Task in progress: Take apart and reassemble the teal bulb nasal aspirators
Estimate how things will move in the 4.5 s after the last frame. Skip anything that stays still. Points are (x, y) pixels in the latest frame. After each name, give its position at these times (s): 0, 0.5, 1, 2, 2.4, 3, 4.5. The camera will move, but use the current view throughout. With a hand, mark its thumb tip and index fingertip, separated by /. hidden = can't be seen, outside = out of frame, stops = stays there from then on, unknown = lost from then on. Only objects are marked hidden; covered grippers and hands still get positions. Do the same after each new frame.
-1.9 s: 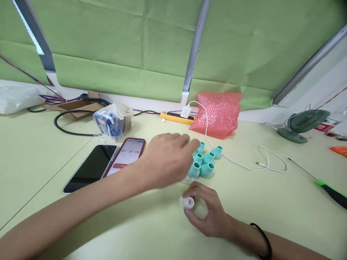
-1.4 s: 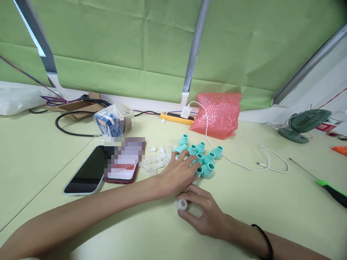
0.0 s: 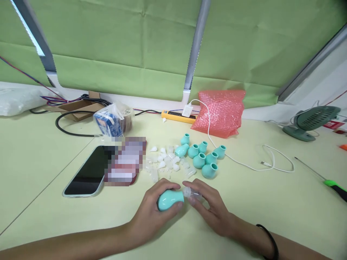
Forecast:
teal rubber bulb: (169, 199) (168, 205) (169, 211) (174, 216) (175, 220) (157, 201) (154, 203)
clear plastic aspirator chamber: (192, 194) (189, 207) (184, 209) (188, 215) (187, 219) (175, 195) (167, 194)
left hand: (180, 203)/(181, 192) (186, 217)/(181, 202) (184, 216)/(183, 210) (188, 222)/(185, 213) (184, 226)/(189, 213) (171, 203)/(172, 194) (170, 199)/(173, 191)
right hand: (191, 199)/(183, 186) (187, 214)/(182, 204) (189, 217)/(181, 214) (187, 225)/(189, 196) (184, 228)/(184, 199) (160, 168)/(156, 161) (178, 193)/(173, 184)

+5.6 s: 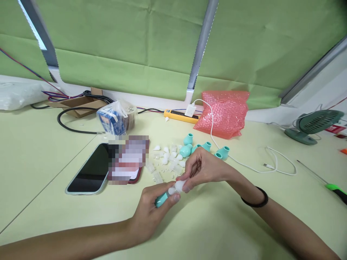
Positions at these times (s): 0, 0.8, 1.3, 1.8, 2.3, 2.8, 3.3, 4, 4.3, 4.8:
teal rubber bulb: (161, 200) (213, 132) (207, 141) stops
clear plastic aspirator chamber: (172, 191) (221, 125) (211, 133) stops
white silicone nozzle tip: (181, 186) (227, 123) (214, 129) stops
clear plastic aspirator chamber: hidden hidden hidden hidden hidden hidden (178, 196) (177, 189) (174, 189) (174, 189)
left hand: (179, 196)/(181, 199) (175, 203)/(182, 200) (175, 204)/(183, 206) (175, 210)/(183, 215) (174, 209)/(183, 212) (178, 191)/(178, 181) (182, 203)/(178, 198) (180, 193)/(180, 187) stops
right hand: (187, 195)/(183, 185) (226, 122)/(227, 118) (217, 124)/(219, 114) (175, 169)/(169, 167) (179, 167)/(177, 170) (180, 175)/(180, 175) (177, 175)/(173, 172) (182, 185)/(176, 187) (180, 189)/(174, 191) (180, 188)/(174, 190)

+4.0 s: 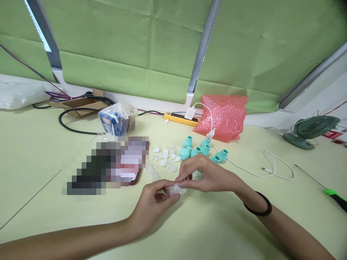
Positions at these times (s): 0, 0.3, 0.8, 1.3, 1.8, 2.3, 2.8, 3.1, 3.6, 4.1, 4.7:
right hand: (181, 185)/(175, 187) (179, 189)/(173, 191) (179, 188)/(173, 190) (179, 186)/(173, 189) (181, 185)/(176, 189) (181, 185)/(175, 191) (182, 188)/(175, 193) (184, 191)/(176, 193) (178, 196)/(176, 193) (178, 198)/(178, 198) (200, 171)/(199, 164)

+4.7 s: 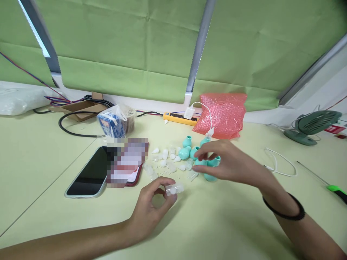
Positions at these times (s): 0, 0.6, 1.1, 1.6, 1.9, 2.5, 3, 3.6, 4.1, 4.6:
teal rubber bulb: (210, 176) (184, 190) (182, 186) (190, 175) (187, 179) (185, 179) (184, 180) (183, 200) (164, 211) (165, 205)
clear plastic aspirator chamber: (174, 190) (165, 181) (167, 180) (170, 182) (168, 182) (167, 183) (169, 184) (173, 215) (172, 205) (172, 194)
left hand: (174, 193)/(175, 187) (165, 188)/(169, 176) (167, 187)/(169, 173) (168, 187)/(171, 179) (169, 185)/(173, 182) (170, 185)/(173, 181) (172, 189)/(175, 184) (181, 219)/(183, 205) (175, 209)/(176, 209) (176, 197)/(179, 203)
right hand: (196, 171)/(196, 164) (193, 194)/(188, 190) (183, 196)/(176, 188) (191, 180)/(184, 177) (191, 176)/(189, 179) (189, 178)/(188, 180) (185, 188)/(186, 187) (184, 227)/(176, 214) (182, 167)/(184, 164) (182, 174)/(182, 173)

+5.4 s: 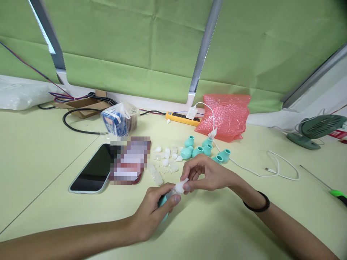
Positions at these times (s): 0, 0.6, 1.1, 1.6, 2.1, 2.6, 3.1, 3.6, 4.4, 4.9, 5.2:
white silicone nozzle tip: (214, 132) (214, 132) (214, 132) (214, 132) (214, 132) (214, 132) (214, 132) (214, 132) (204, 131) (195, 130) (186, 132)
teal rubber bulb: (164, 203) (165, 203) (166, 207) (165, 207) (164, 208) (162, 208) (159, 201) (162, 201) (194, 155) (205, 140) (204, 140)
clear plastic aspirator chamber: (173, 193) (176, 195) (177, 199) (175, 199) (174, 199) (173, 201) (171, 192) (174, 191) hidden hidden hidden
white silicone nozzle tip: (182, 186) (184, 191) (183, 195) (180, 195) (179, 196) (177, 197) (175, 187) (182, 185) (211, 134) stops
left hand: (180, 196)/(182, 203) (182, 200)/(183, 206) (183, 201)/(181, 210) (182, 203)/(187, 204) (180, 204)/(191, 204) (178, 206)/(192, 203) (176, 197)/(180, 196) (177, 197)/(183, 189) (171, 198)/(179, 192) (173, 205)/(186, 200) (173, 211)/(187, 205)
right hand: (185, 192)/(183, 186) (187, 199)/(181, 192) (188, 201)/(185, 201) (185, 205)/(183, 202) (183, 203)/(180, 199) (180, 199)/(179, 199) (177, 189)/(175, 187) (183, 187)/(179, 186) (209, 133)/(210, 138) (206, 133)/(207, 135) (207, 134)/(209, 127)

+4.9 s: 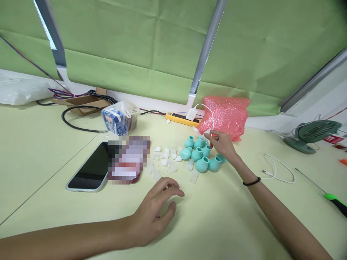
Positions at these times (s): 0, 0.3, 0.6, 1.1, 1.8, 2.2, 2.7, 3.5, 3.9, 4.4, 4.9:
white silicone nozzle tip: (195, 130) (187, 132) stops
clear plastic aspirator chamber: (194, 176) (194, 176) (194, 176) hidden hidden hidden hidden (181, 186) (179, 183) stops
small translucent valve: hidden hidden hidden hidden (176, 177) (179, 175) (175, 183) (174, 185) (173, 183) stops
left hand: (173, 204)/(186, 199) (172, 210)/(187, 204) (174, 212)/(187, 207) (176, 217)/(186, 215) (175, 201)/(182, 199) (174, 197)/(181, 194) (176, 187)/(176, 188) (177, 187)/(175, 190) (176, 184)/(175, 186) (177, 185)/(176, 188) (174, 185)/(174, 184)
right hand: (206, 134)/(207, 136) (207, 135)/(209, 128) (203, 136)/(203, 131) (171, 173)/(169, 173) (179, 177)/(179, 182) (182, 176)/(181, 181) (176, 184)/(175, 188) (186, 187)/(177, 190) (186, 183)/(174, 183) (185, 184)/(170, 187) (183, 182)/(172, 183)

